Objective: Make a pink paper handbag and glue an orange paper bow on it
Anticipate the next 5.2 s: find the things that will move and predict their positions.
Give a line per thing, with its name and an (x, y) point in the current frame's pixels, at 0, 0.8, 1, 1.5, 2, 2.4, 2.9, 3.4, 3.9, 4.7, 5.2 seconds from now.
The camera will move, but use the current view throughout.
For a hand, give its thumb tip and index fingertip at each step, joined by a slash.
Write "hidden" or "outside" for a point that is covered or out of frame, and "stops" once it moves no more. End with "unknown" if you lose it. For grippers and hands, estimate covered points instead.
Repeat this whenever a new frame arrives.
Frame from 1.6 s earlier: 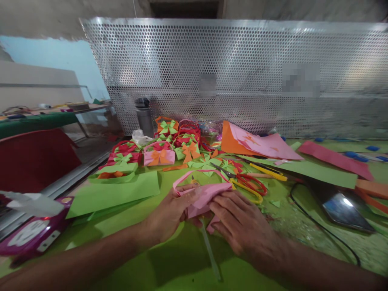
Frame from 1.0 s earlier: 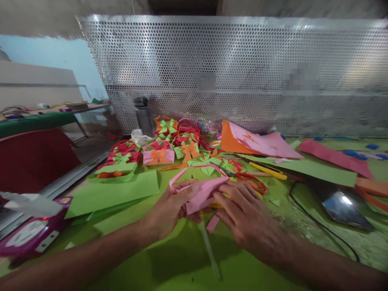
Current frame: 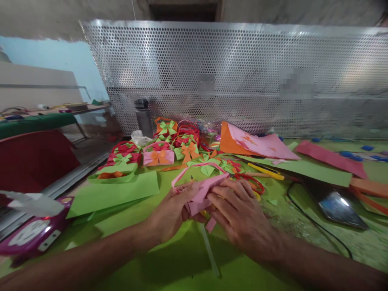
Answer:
pink paper handbag: (202, 194) (202, 197) (203, 197) (200, 191) (200, 193) (200, 190) (195, 186) (188, 178) (194, 172) (184, 182) (186, 184)
left hand: (199, 184)/(212, 187) (203, 187)/(213, 192) (204, 191)/(210, 193) (201, 193)/(203, 186) unknown
right hand: (212, 210)/(206, 198) (211, 211)/(203, 209) (215, 211)/(205, 212) (228, 192)/(227, 189) (224, 183)/(219, 182) (223, 187)/(219, 184) (214, 183)/(213, 184) (199, 178)/(200, 182) (204, 169)/(204, 172) (193, 177)/(194, 180) (193, 173)/(193, 175)

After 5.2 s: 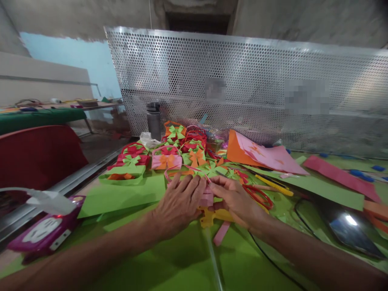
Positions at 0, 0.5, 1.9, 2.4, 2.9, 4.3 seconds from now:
pink paper handbag: (197, 192) (195, 189) (198, 196) (195, 193) (197, 191) (210, 165)
left hand: (204, 207)/(205, 181) (194, 198)/(200, 175) (199, 205)/(204, 182) (198, 203)/(203, 180) (196, 200)/(203, 177) (198, 202)/(202, 200)
right hand: (207, 183)/(205, 185) (217, 179)/(215, 178) (208, 193)/(207, 191) (207, 203)/(205, 193) (207, 201)/(209, 174) (213, 185)/(217, 162)

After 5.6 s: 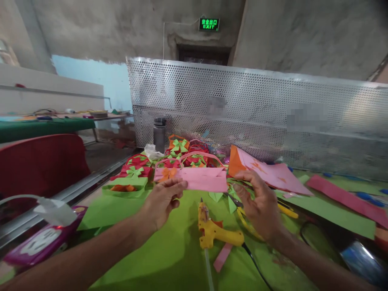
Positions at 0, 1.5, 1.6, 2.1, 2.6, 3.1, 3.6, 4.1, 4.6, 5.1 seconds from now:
pink paper handbag: (203, 178) (207, 180) (206, 180) (206, 181) (206, 182) (196, 197) (194, 204) (195, 204) (196, 206) (195, 207)
left hand: (190, 184)/(183, 186) (192, 188)/(188, 190) (192, 188)/(187, 192) (190, 188)/(184, 193) (195, 193)/(185, 174) (189, 194)/(190, 172) (189, 217)/(196, 192) (192, 207)/(202, 186) (195, 203)/(203, 189) (192, 205)/(203, 195)
right hand: (235, 188)/(234, 181) (228, 187)/(229, 194) (227, 187)/(228, 194) (225, 191)/(228, 198) (225, 191)/(229, 199) (217, 206)/(223, 214) (214, 211)/(219, 221) (214, 210)/(220, 218) (214, 212)/(219, 221) (215, 216)/(219, 223)

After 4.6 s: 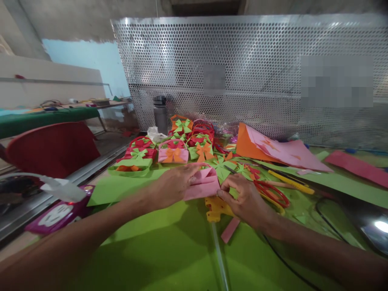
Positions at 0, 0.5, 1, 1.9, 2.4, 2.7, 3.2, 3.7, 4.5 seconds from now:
pink paper handbag: (200, 184) (200, 185) (201, 186) (202, 183) (209, 190) (213, 191) (214, 192) (214, 188) (215, 186)
left hand: (200, 181)/(208, 167) (196, 182)/(207, 172) (199, 183)/(207, 178) (198, 188)/(207, 173) (203, 193)/(213, 183) (205, 195)/(212, 180) (209, 199)/(212, 180) (208, 199)/(210, 173) unknown
right hand: (220, 189)/(225, 197) (221, 192)/(225, 199) (222, 193)/(224, 199) (220, 189)/(223, 194) (217, 181)/(218, 170) (225, 186)/(226, 171) (222, 208)/(220, 183) (228, 198)/(225, 183) (228, 197)/(224, 182)

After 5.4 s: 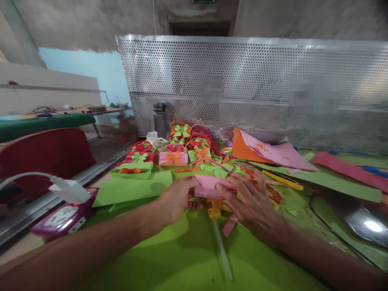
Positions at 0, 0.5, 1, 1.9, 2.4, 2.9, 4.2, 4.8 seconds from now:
pink paper handbag: (212, 187) (212, 188) (211, 187) (211, 186) (209, 187) (207, 188) (213, 172) (223, 159)
left hand: (203, 185)/(205, 181) (204, 191)/(209, 183) (206, 189)/(208, 182) (206, 191)/(210, 184) (205, 192)/(210, 186) (212, 184)/(215, 185) (210, 170)/(212, 170) (218, 148)/(217, 151)
right hand: (229, 200)/(219, 189) (222, 203)/(218, 189) (220, 206)/(216, 192) (215, 206)/(210, 191) (216, 207)/(212, 193) (221, 214)/(213, 198) (230, 171)/(224, 169) (234, 152)/(234, 161)

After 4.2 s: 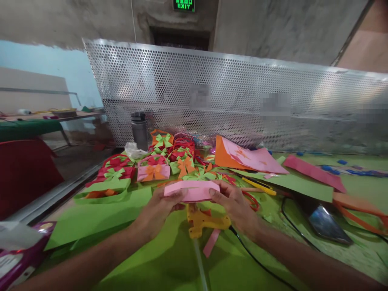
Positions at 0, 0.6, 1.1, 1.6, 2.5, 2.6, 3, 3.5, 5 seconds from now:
pink paper handbag: (192, 192) (203, 176) (200, 180) (205, 175) (204, 185) (204, 185) (204, 185) (204, 183) (209, 178)
left hand: (189, 190)/(192, 188) (197, 166)/(197, 167) (194, 170)/(196, 171) unknown
right hand: (208, 189)/(205, 186) (213, 168)/(214, 176) (209, 193)/(210, 169) (214, 184)/(214, 168) (208, 195)/(207, 175) (209, 194)/(207, 176) (208, 195)/(207, 178) (214, 190)/(206, 171) (211, 188)/(209, 167)

